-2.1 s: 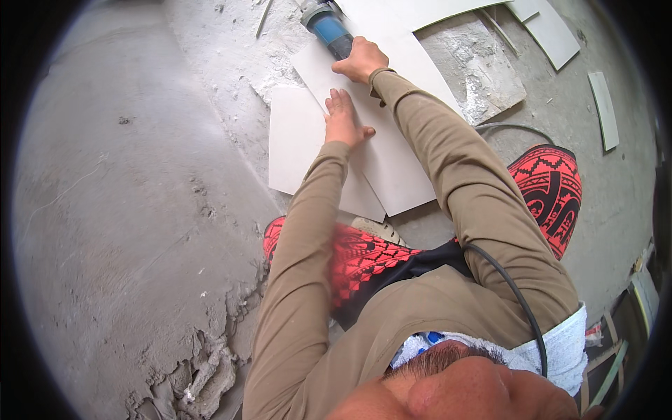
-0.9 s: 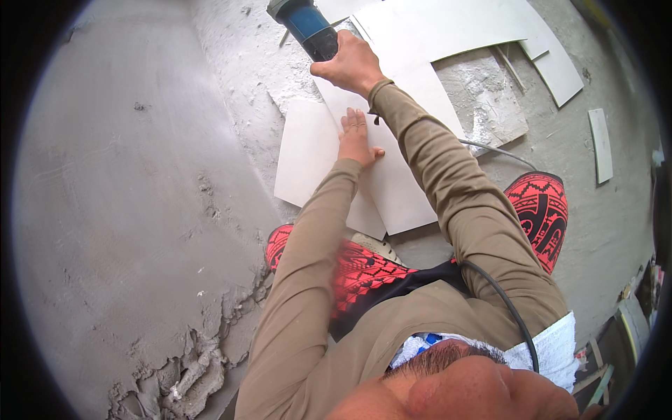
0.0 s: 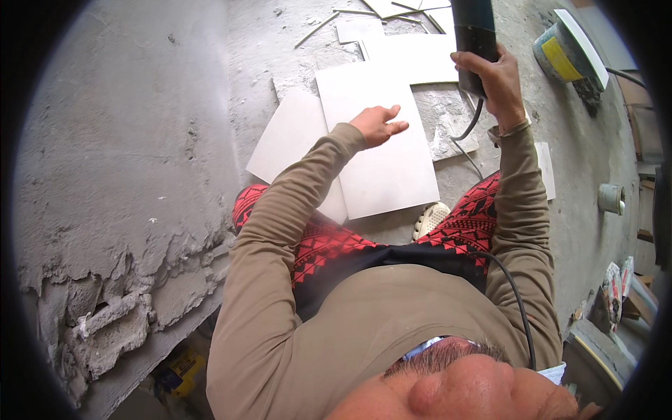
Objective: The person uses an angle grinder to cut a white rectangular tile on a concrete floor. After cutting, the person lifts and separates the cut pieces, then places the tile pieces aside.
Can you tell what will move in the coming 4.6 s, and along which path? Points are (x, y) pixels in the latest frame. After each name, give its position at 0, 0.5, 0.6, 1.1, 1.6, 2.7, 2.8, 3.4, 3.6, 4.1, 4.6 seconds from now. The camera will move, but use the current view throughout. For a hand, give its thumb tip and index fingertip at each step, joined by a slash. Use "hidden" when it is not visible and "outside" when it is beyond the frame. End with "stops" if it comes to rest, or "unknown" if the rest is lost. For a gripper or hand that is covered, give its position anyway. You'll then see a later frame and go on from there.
blue angle grinder: (475, 31) (369, 59) (359, 59) hidden hidden (600, 70) (599, 67) (586, 41) (576, 28) (477, 37) (400, 53)
left hand: (408, 124)/(394, 112) (399, 72)/(411, 70) (394, 80)/(400, 68) unknown
right hand: (456, 60)/(462, 44) (394, 118)/(407, 90) (390, 129)/(406, 95) (567, 279)/(566, 272) (537, 366)/(552, 347) unknown

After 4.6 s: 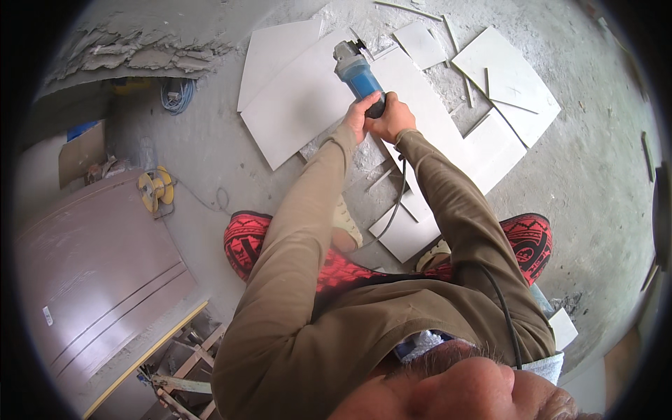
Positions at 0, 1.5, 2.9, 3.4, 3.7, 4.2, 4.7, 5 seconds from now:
left hand: (376, 93)/(380, 94) (370, 93)/(366, 90) stops
right hand: (366, 120)/(387, 105) (367, 107)/(384, 97) (362, 101)/(381, 93) stops

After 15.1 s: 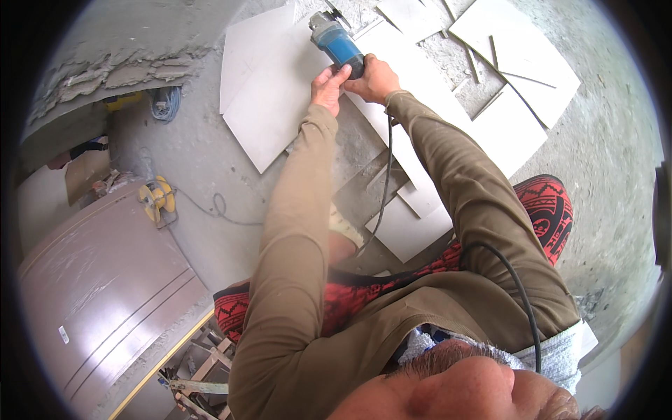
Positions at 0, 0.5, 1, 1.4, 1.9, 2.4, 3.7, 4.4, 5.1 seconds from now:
blue angle grinder: (338, 45) (234, 77) (213, 122) (217, 121) (227, 103) (221, 94) (276, 116) (507, 106) (507, 110)
left hand: (349, 67)/(347, 62) (273, 88)/(279, 78) (254, 123)/(256, 105) (201, 122)/(230, 88) (210, 115)/(230, 75) (240, 93)/(242, 70) (283, 120)/(306, 75) (347, 145)/(341, 105) (332, 148)/(324, 111)
right hand: (344, 84)/(366, 68) (275, 131)/(289, 91) (276, 175)/(280, 117) (272, 172)/(274, 114) (272, 162)/(283, 115) (267, 156)/(283, 106) (286, 167)/(294, 128) (489, 115)/(500, 119) (489, 119)/(505, 126)

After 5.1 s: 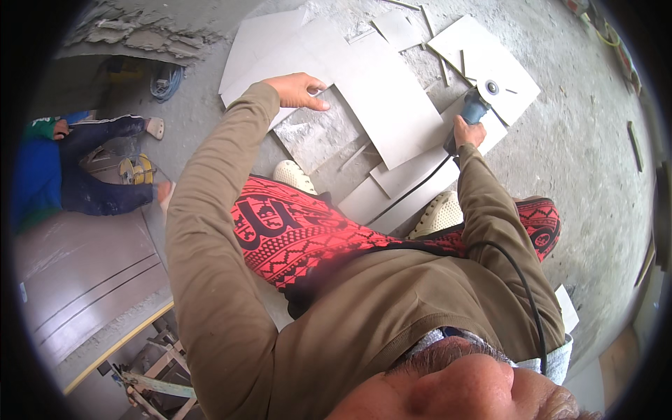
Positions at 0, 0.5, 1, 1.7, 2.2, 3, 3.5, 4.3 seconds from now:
large L-shaped white tile: (334, 65) (334, 65) (334, 65) (334, 65) (334, 65) (332, 66) (319, 61) (316, 65)
left hand: (328, 109)/(323, 87) (328, 112)/(323, 90) (331, 114)/(327, 92) (341, 124)/(335, 102) (333, 164)/(326, 150) (338, 162)/(332, 150) (344, 119)/(341, 138) (329, 136)/(345, 144)
right hand: (457, 118)/(471, 126) (456, 119)/(473, 127) (455, 118)/(478, 126) (421, 116)/(439, 113) (421, 111)/(443, 112) (423, 108)/(429, 118) (412, 108)/(419, 128) (417, 49)/(418, 58)

